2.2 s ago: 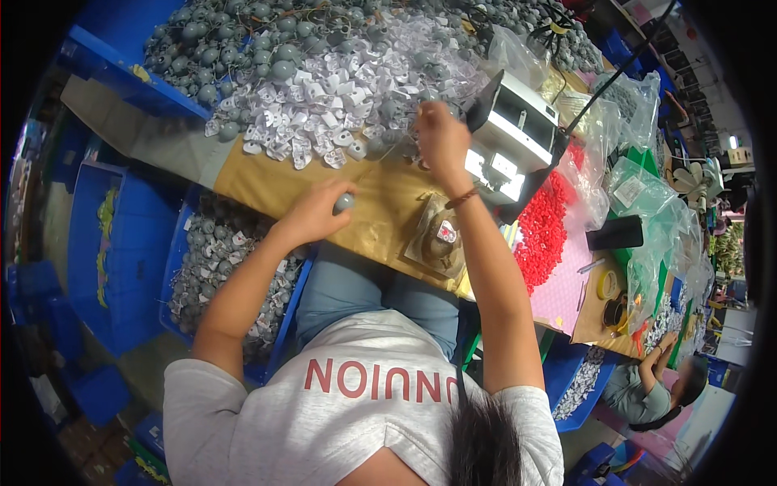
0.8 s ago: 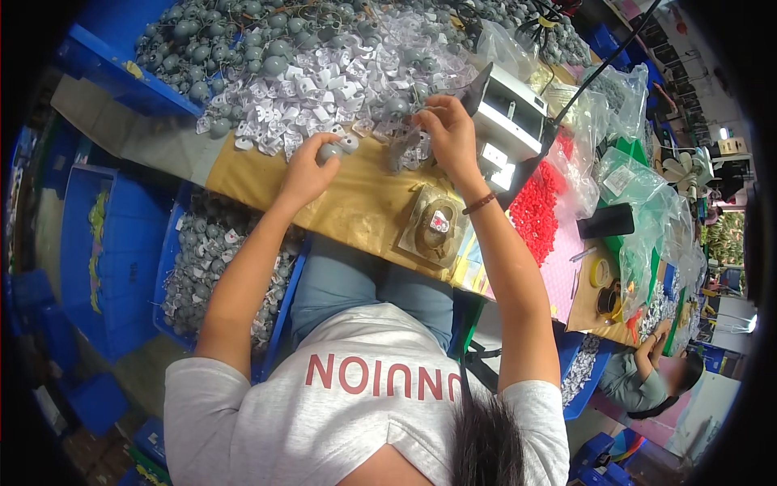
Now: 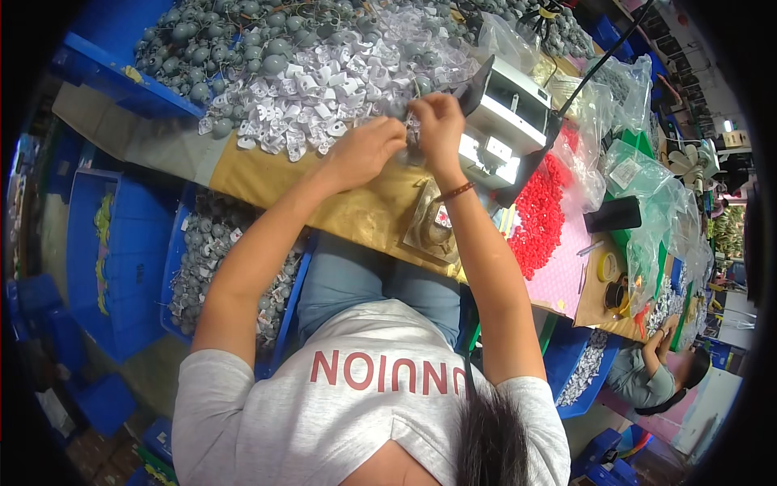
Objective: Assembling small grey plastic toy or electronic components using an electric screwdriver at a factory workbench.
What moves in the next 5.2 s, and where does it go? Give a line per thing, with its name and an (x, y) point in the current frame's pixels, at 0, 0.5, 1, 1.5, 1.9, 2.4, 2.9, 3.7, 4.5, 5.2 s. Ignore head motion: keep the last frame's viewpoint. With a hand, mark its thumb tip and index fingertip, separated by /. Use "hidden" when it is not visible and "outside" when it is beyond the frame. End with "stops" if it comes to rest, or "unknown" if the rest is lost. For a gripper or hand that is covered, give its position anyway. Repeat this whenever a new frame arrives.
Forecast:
grey ball part with wire: hidden hidden hidden hidden (420, 210) (421, 243) (419, 239) hidden hidden hidden
grey ball part with wire: hidden hidden hidden hidden hidden hidden hidden (482, 234) (445, 213) (450, 212)
left hand: (397, 142)/(393, 136) (383, 125)/(378, 121) (356, 112)/(350, 112) (353, 113)/(349, 89) (444, 228)/(450, 175) (427, 257)/(431, 232) (425, 253)/(427, 226) (424, 237)/(443, 219) (423, 237)/(438, 223) (428, 237)/(437, 223)
right hand: (417, 101)/(422, 101) (414, 97)/(419, 97) (441, 89)/(446, 87) (451, 102)/(453, 99) (464, 202)/(458, 188) (449, 234)/(444, 218) (448, 242)/(444, 220) (477, 239)/(483, 229) (450, 218)/(452, 213) (445, 224)/(455, 205)

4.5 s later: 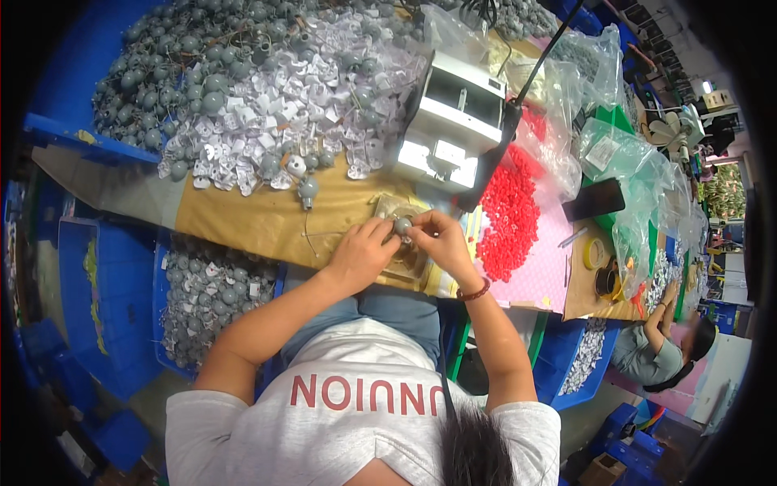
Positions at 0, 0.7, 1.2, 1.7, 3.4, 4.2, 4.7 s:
black electric screwdriver: (492, 156) (492, 156) (492, 156) (565, 163) (476, 222) (492, 147) (492, 147)
left hand: (383, 254)/(396, 238) (388, 254)/(395, 239) (398, 241)/(409, 220) (398, 238)/(408, 219) stops
right hand: (408, 231)/(412, 225) (405, 237)/(415, 215) (472, 184)/(487, 169) (508, 144)/(560, 120) (417, 218)/(427, 209) (421, 218)/(421, 209) (423, 186)/(418, 184)

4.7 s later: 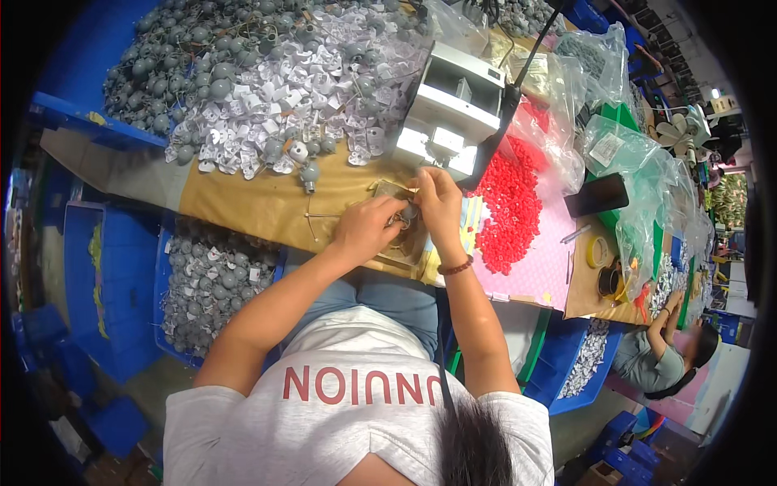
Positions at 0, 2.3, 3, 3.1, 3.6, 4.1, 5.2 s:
grey ball part with wire: (308, 173) (308, 173) (308, 173) (308, 173) (308, 173) (300, 182) (374, 249)
left hand: (399, 226)/(402, 206) (396, 228)/(399, 212) (286, 149)/(276, 146) (288, 152)/(278, 149) (297, 169)/(292, 159) (313, 189)/(302, 168) (357, 254)/(359, 244)
right hand: (423, 173)/(418, 172) (415, 226)/(419, 221) (399, 224)/(402, 206) (383, 203)/(385, 186) (302, 152)/(287, 145) (320, 107)/(323, 102) (403, 226)/(400, 217)

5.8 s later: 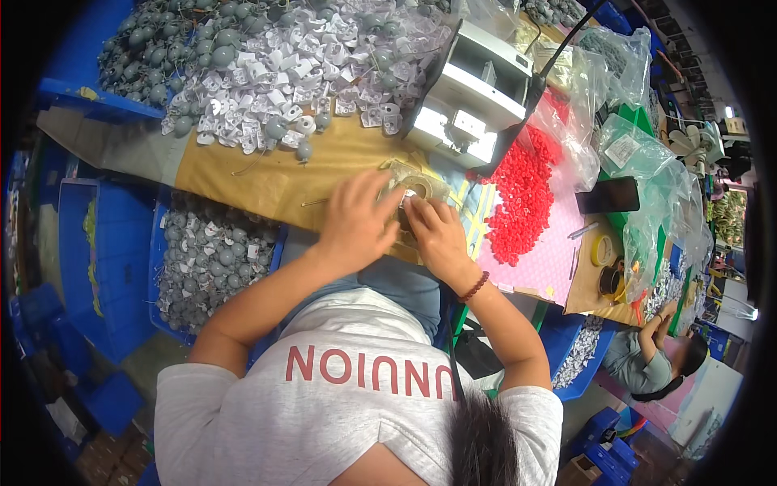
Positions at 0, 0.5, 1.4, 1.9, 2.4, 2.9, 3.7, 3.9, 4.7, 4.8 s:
black electric screwdriver: (511, 128) (511, 128) (511, 128) (511, 128) (519, 122) (557, 103) (505, 165) (499, 179) (494, 213) (495, 218)
grey ball part with wire: hidden (454, 224) (421, 193) (418, 191) hidden hidden hidden hidden hidden hidden
left hand: (391, 224)/(398, 194) (395, 221)/(412, 203) (392, 220)/(404, 206) (401, 212)/(411, 196) (408, 207)/(417, 189) stops
right hand: (418, 230)/(409, 206) (451, 229)/(455, 210) (420, 205)/(424, 182) (419, 203)/(426, 176) (509, 124)/(525, 115) (510, 87)/(538, 73) (448, 164)/(488, 124) (440, 175)/(464, 150) (438, 196)/(439, 182) (436, 196)/(430, 190)

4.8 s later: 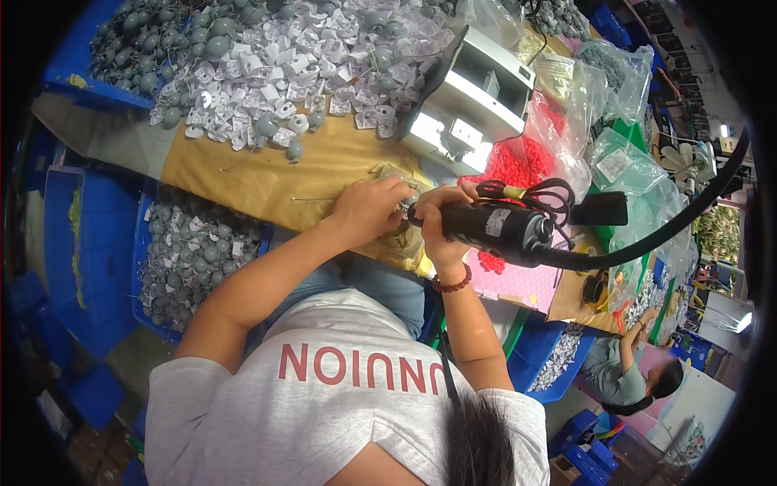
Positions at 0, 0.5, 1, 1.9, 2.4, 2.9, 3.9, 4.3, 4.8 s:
black electric screwdriver: (486, 227) (533, 168) (510, 140) stops
small white plastic housing: (406, 209) (406, 207) (366, 228) (302, 264) hidden hidden hidden hidden hidden
small white plastic housing: hidden hidden hidden hidden hidden hidden (353, 174) (405, 210) (397, 204)
left hand: (398, 214)/(406, 197) (400, 209)/(405, 189) (398, 215)/(406, 196) (295, 279)/(305, 259) (138, 251)/(134, 240) (270, 170)/(274, 157) (351, 189)/(354, 179) (397, 215)/(408, 202) (357, 42)/(371, 37)
right hand: (429, 203)/(422, 195) (507, 159)/(512, 159) (419, 181)/(417, 179) (439, 212)/(438, 202) (484, 208)/(481, 202) (492, 213)/(491, 210) (465, 219)/(467, 213) (419, 214)/(426, 210) (400, 221)/(401, 211)

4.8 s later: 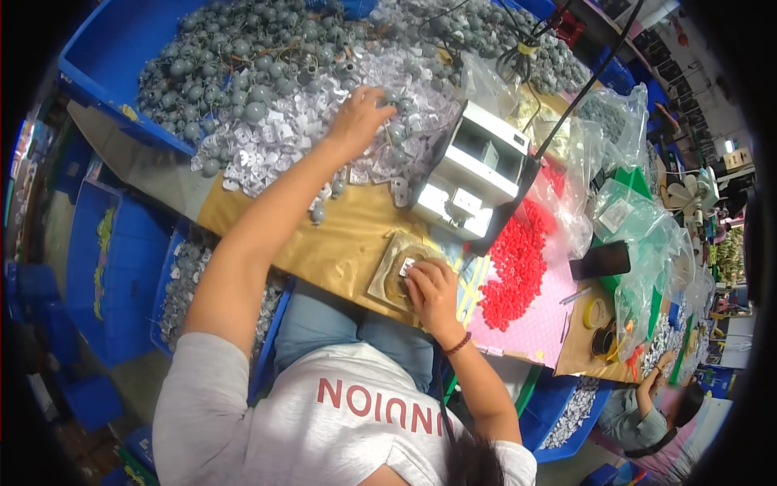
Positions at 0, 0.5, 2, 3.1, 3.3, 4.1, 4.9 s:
black electric screwdriver: (507, 207) (507, 207) (507, 207) (507, 207) (507, 207) (568, 247) (499, 227)
grey ball part with wire: (388, 102) (403, 199) (400, 266) (399, 265) (398, 263) hidden hidden
grey ball part with wire: hidden hidden (449, 278) (420, 263) (421, 259) hidden hidden
left hand: (376, 118)/(389, 114) (418, 167)/(445, 139) (391, 284)/(413, 269) (395, 282)/(403, 274) (399, 280)/(407, 269) (407, 275)/(417, 259) (409, 274)/(417, 257)
right hand: (411, 282)/(411, 272) (456, 251)/(466, 230) (459, 284)/(454, 272) (418, 275)/(425, 254) (417, 269)/(428, 249) (521, 221)/(559, 209) (446, 230)/(485, 196)

